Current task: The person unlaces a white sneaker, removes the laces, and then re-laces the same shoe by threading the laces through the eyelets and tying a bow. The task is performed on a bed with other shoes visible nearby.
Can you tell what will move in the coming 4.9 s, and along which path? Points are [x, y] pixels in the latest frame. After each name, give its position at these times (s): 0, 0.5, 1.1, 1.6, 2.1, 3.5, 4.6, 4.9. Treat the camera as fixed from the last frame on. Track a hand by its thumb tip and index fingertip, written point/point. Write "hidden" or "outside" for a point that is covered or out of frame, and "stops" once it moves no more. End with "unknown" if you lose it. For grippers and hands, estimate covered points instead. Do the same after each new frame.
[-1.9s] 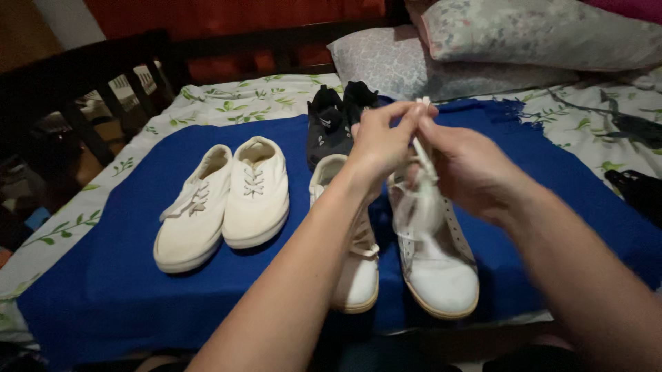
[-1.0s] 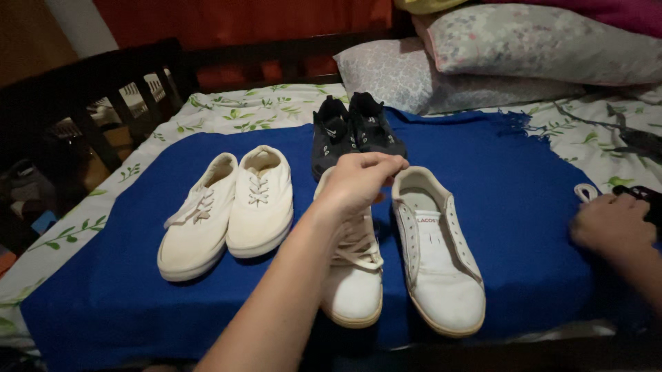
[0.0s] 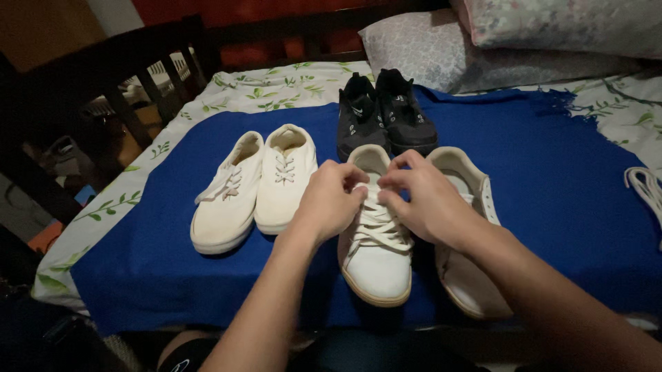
white sneaker with tan sole: [375, 229] [375, 231] [459, 222] [463, 227] [464, 225] [462, 227] [467, 223] [470, 225]
white sneaker with tan sole: [469, 240] [466, 236] [540, 212] [542, 217] stops
white shoelace: [376, 221] [380, 222] [469, 211] [467, 214] [468, 210] [468, 211] [474, 211] [473, 210]
left hand: [365, 190]/[362, 180] [371, 190]/[354, 183] [449, 178]/[427, 163] [434, 180]/[436, 169] [450, 182]/[448, 178] [472, 194]/[452, 175] [439, 182]/[443, 174] [429, 184]/[441, 167]
right hand: [379, 196]/[382, 184] [456, 192]/[462, 197] [566, 172]/[567, 152] [459, 180]/[458, 172] [472, 187]/[477, 167] [495, 178]/[502, 161] [473, 168]/[467, 189] [466, 176]/[459, 167]

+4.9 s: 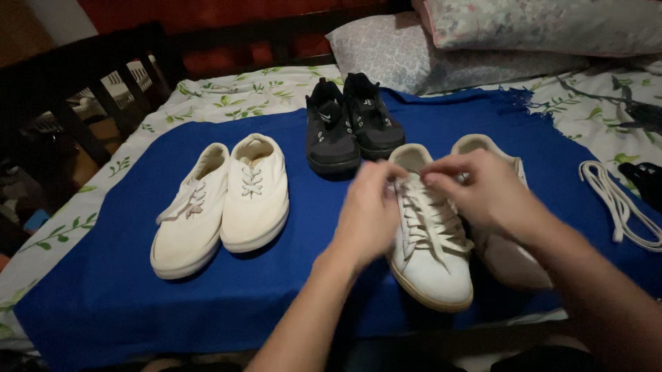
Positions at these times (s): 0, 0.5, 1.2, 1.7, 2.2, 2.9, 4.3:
white shoelace: [432, 218] [423, 213] [443, 218] [438, 220] [437, 226] [445, 231] [428, 228]
left hand: [394, 191]/[404, 173] [395, 175]/[396, 178] [428, 201]/[435, 186] [417, 164]/[415, 153] [452, 182]/[447, 188] [469, 199]/[484, 192] [409, 185]/[410, 187]
right hand: [428, 180]/[422, 172] [438, 178]/[428, 181] [450, 196]/[466, 198] [469, 168]/[460, 172] [447, 189]/[438, 173] [448, 193]/[439, 181] [425, 209]/[424, 202]

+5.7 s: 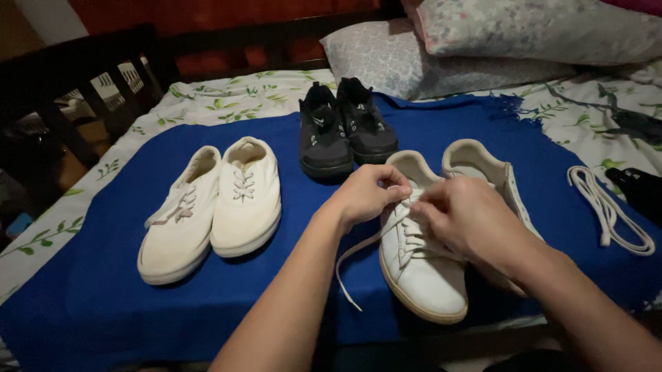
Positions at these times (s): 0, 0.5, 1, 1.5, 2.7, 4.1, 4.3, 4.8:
white sneaker with tan sole: [422, 245] [425, 246] [425, 245] [425, 252] [432, 253] [417, 219] [425, 244] [413, 234]
white shoelace: [417, 232] [413, 233] [441, 229] [460, 219] [449, 245] [448, 219] [373, 242] [412, 238]
left hand: [408, 193]/[407, 194] [407, 195]/[407, 194] [436, 214]/[425, 207] [465, 223]/[480, 210] [457, 222]/[444, 198] [491, 277]/[469, 300] [474, 233]/[440, 235] [545, 255]/[527, 271]
right hand: [415, 209]/[426, 215] [406, 218]/[400, 242] [548, 112]/[517, 168] [525, 37]/[495, 72] [457, 197]/[443, 183] [443, 204]/[437, 201] [441, 203]/[433, 197] [444, 204]/[432, 200]

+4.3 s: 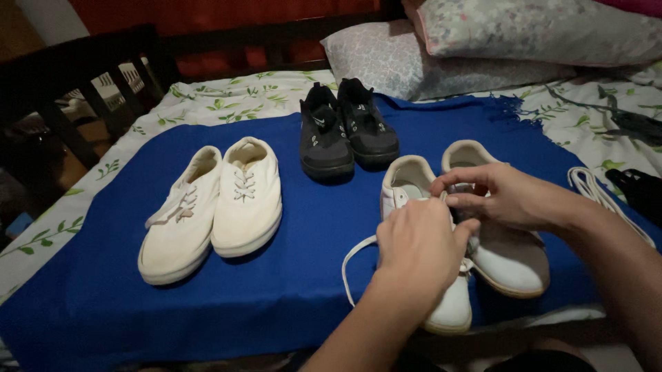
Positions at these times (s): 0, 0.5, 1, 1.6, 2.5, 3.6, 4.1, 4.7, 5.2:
white sneaker with tan sole: [424, 243] [413, 233] [427, 252] [425, 252] [426, 252] [424, 251] [415, 250] [419, 252] [429, 250]
white shoelace: [372, 242] [412, 237] [414, 233] [413, 230] [422, 239] [428, 236] [418, 245] [424, 248] [437, 239]
left hand: [473, 232]/[439, 234] [545, 254]/[526, 270] [302, 157]/[283, 150] [400, 162]/[406, 170] [403, 203]/[400, 205] [374, 201]/[363, 180] [410, 246]/[394, 183] [417, 250]/[398, 185] [432, 251]/[405, 186]
right hand: [440, 202]/[432, 196] [443, 203]/[431, 199] [419, 228]/[419, 213] [415, 222]/[425, 221] [413, 212]/[420, 225] [436, 137]/[429, 155] [400, 220]/[411, 217] [409, 210]/[423, 222] [433, 179]/[442, 201]

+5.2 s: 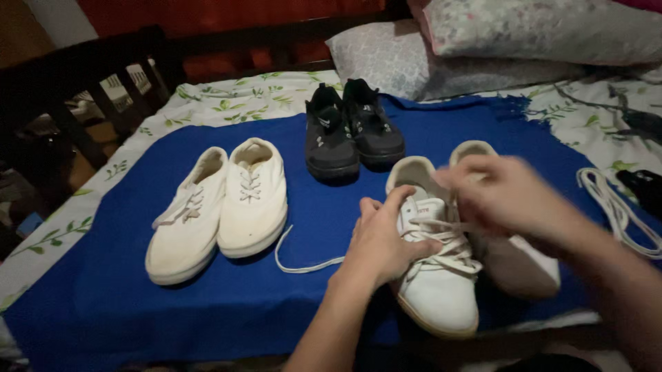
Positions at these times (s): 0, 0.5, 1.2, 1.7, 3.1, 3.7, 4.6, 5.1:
white sneaker with tan sole: [433, 253] [430, 255] [433, 254] [434, 254] [428, 254] [425, 257] [419, 254] [420, 254]
white shoelace: [442, 243] [446, 250] [449, 246] [455, 243] [439, 243] [438, 252] [417, 248] [424, 244]
left hand: [436, 255]/[409, 189] [432, 252]/[407, 190] [438, 235]/[433, 230] [452, 235]/[445, 233] [401, 136]/[426, 141] [441, 220]/[439, 214] [404, 212]/[402, 217] [354, 204]/[348, 185]
right hand: [437, 182]/[446, 205] [462, 149]/[442, 168] [457, 209]/[454, 197] [438, 201]/[435, 198] [433, 205]/[429, 205] [429, 209]/[425, 207] [406, 232]/[415, 232] [470, 128]/[464, 123]

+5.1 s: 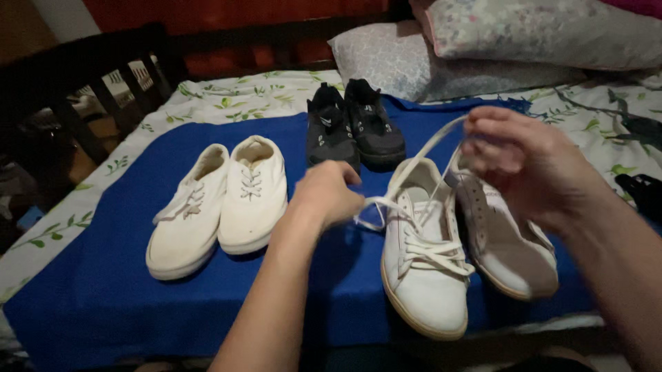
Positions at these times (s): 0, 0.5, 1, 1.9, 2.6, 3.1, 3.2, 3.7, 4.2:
white shoelace: [428, 243] [425, 249] [430, 250] [436, 246] [433, 246] [435, 240] [436, 248] [441, 249] [449, 251]
left hand: [357, 202]/[352, 183] [408, 231]/[400, 240] [420, 263]/[419, 226] [430, 263]/[420, 228] [432, 264]/[421, 227] [431, 260]/[420, 229] [431, 262]/[419, 227] [432, 265]/[420, 232] [438, 234]/[436, 228]
right hand: [477, 127]/[470, 122] [417, 249]/[428, 251] [418, 226]/[430, 248] [433, 221]/[460, 252] [424, 238]/[419, 232] [444, 232]/[441, 243] [437, 226]/[437, 239] [489, 114]/[480, 123] [451, 243]/[461, 249]

